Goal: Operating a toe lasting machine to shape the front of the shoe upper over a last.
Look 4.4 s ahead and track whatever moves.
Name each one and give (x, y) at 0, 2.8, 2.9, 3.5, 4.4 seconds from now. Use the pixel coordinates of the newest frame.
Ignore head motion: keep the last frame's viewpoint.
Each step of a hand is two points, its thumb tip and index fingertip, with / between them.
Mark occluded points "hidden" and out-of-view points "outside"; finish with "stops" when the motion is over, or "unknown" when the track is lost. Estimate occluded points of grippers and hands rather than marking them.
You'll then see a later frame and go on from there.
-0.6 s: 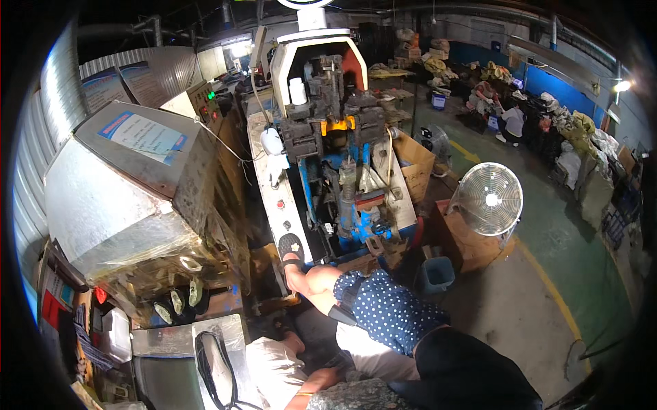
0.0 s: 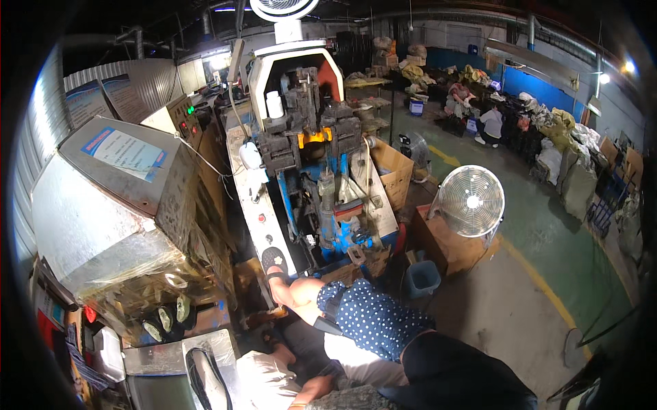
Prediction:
left hand: (335, 382)/(335, 375) (335, 380)/(334, 378) (336, 380)/(334, 377) (332, 380)/(333, 376) (226, 403)/(201, 401)
right hand: (291, 283)/(285, 279) (297, 304)/(302, 296) stops

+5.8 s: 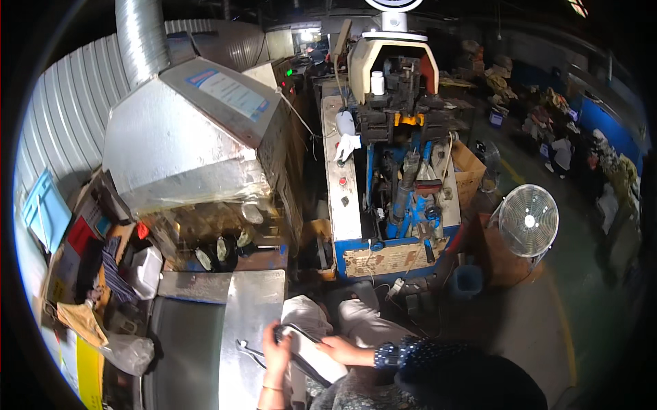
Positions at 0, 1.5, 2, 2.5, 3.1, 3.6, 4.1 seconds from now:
black shoe upper on a last with white insole: (311, 355) (296, 352) (291, 320) (428, 153) (419, 149) (425, 143) (429, 129)
left hand: (287, 337)/(276, 322) (288, 351)/(269, 342) (255, 324)/(270, 315) (330, 357)/(328, 345) (314, 336)/(315, 339) (244, 316)/(251, 304) (260, 376)/(252, 370)
right hand: (314, 344)/(325, 351) (304, 355)/(309, 335) (310, 333)/(301, 312) (430, 183)/(435, 160) (415, 180)/(417, 157) (419, 171)/(421, 150) (429, 149)/(428, 129)

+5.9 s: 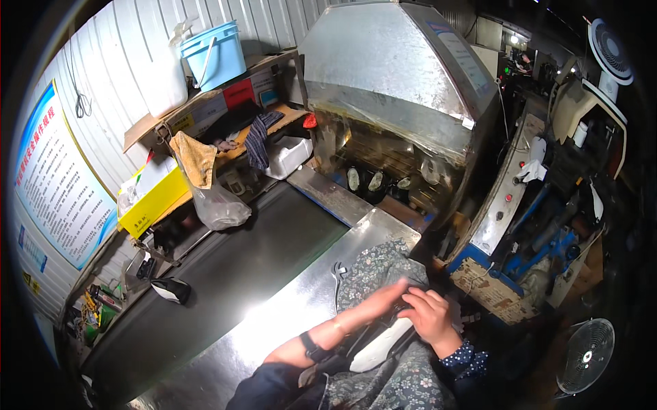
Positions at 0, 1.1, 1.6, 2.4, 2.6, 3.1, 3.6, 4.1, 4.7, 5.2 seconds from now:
black shoe upper on a last with white insole: (380, 340) (394, 300) (385, 326) (394, 327) (388, 327) (382, 323) (397, 319) (368, 369) (363, 370) (378, 366)
metal lasting pliers: (338, 281) (338, 281) (338, 281) (338, 281) (338, 281) (338, 281) (338, 281) (338, 281) (323, 273) (321, 294)
left hand: (399, 282)/(408, 288) (403, 261)/(403, 243) (395, 288)/(397, 274) (411, 290)/(414, 277) (405, 289)/(410, 275) (388, 293)/(376, 298) (396, 336)/(392, 302) (385, 366)/(381, 352) (386, 360)/(389, 344) (387, 359)/(387, 347)
right hand: (403, 310)/(413, 292) (412, 275)/(418, 285) (411, 305)/(397, 308) (406, 319)/(415, 308) (400, 322)/(417, 308) (398, 313)/(413, 303) (422, 305)/(438, 291) (318, 292)/(331, 291) (318, 289)/(321, 287) (316, 310)/(323, 290)

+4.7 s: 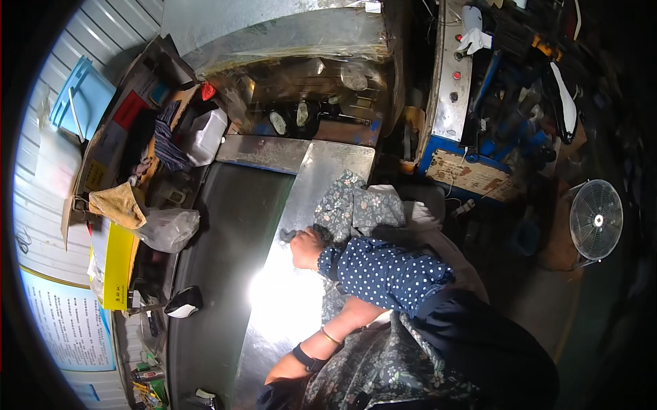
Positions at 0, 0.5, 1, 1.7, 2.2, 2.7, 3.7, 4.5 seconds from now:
black shoe upper on a last with white insole: (380, 316) (390, 307) (377, 314) (391, 296) (407, 279) (416, 281) (411, 284) (413, 277)
metal lasting pliers: (292, 237) (297, 263) (296, 261) (338, 251) (453, 255) (483, 236) (422, 277) (423, 291)
left hand: (396, 302)/(392, 281) (396, 300)/(391, 285) (384, 298)/(382, 288) (399, 297)/(388, 271) (397, 291)/(384, 271) (400, 285)/(387, 272) (392, 295)/(382, 284) (404, 277)/(398, 270)
right hand: (297, 253)/(298, 249) (302, 279)/(300, 254) (291, 294)/(291, 277) (313, 244)/(319, 252) (443, 262)/(436, 252) (460, 274)/(458, 256) (437, 291)/(438, 293) (435, 303)/(432, 291)

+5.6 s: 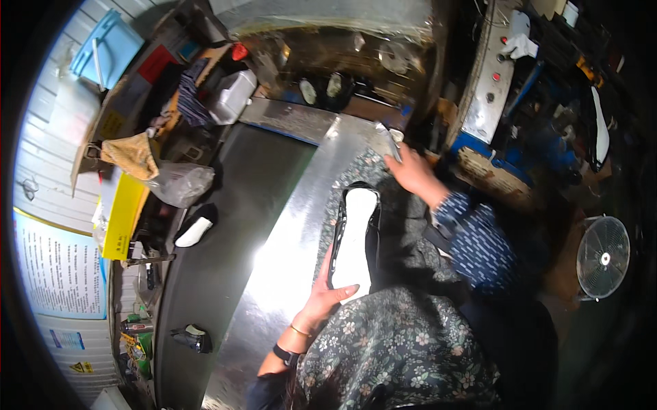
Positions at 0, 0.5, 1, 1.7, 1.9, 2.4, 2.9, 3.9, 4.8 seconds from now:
black shoe upper on a last with white insole: (598, 127) (598, 127) (598, 127) (598, 127) (589, 108) (388, 203) (306, 217) (364, 96) (364, 96)
black shoe upper on a last with white insole: (355, 242) (381, 245) (381, 246) (298, 220) (300, 219) (309, 222) (399, 244) (561, 115) (591, 106)
metal lasting pliers: (392, 145) (341, 155) stops
left hand: (358, 291)/(337, 247) (340, 209)/(361, 207) (358, 187)/(369, 190) (317, 259)/(297, 231) (319, 258)/(308, 241) (343, 161)/(370, 154) (306, 247)/(290, 233) (390, 262)/(391, 240) (389, 252)/(387, 241)
right hand: (385, 163)/(396, 153) (395, 181)/(375, 188) (375, 184)/(372, 188) (575, 121)/(581, 101) (576, 133)/(590, 113) (419, 286)/(449, 214) (443, 260)/(437, 242) (546, 171)/(563, 134) (568, 125)/(579, 102)

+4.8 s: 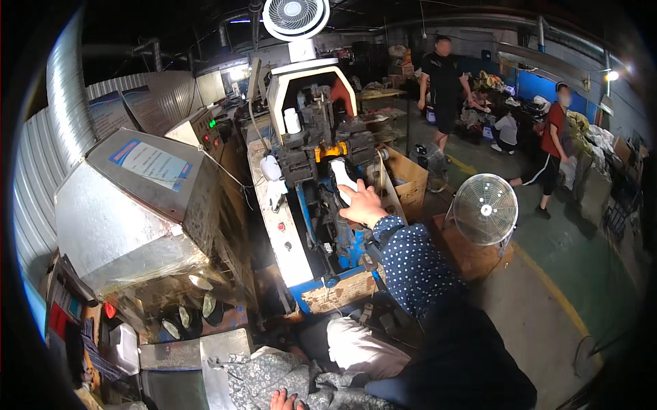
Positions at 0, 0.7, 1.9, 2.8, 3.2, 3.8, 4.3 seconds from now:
black shoe upper on a last with white insole: (344, 181) (337, 167) (336, 160) (328, 153) (332, 157) (338, 173) (283, 293)
left hand: (298, 405)/(292, 398) (297, 404)/(291, 397) (301, 403)/(293, 396) (297, 401)/(292, 397) (298, 402)/(293, 397) (297, 404)/(290, 398) (264, 372)/(260, 358)
right hand: (343, 212)/(340, 185) (335, 191)/(334, 168) (337, 181)/(348, 157) (326, 169)/(339, 150) (333, 172)/(344, 160) (344, 202)/(345, 173) (307, 339)/(309, 300)

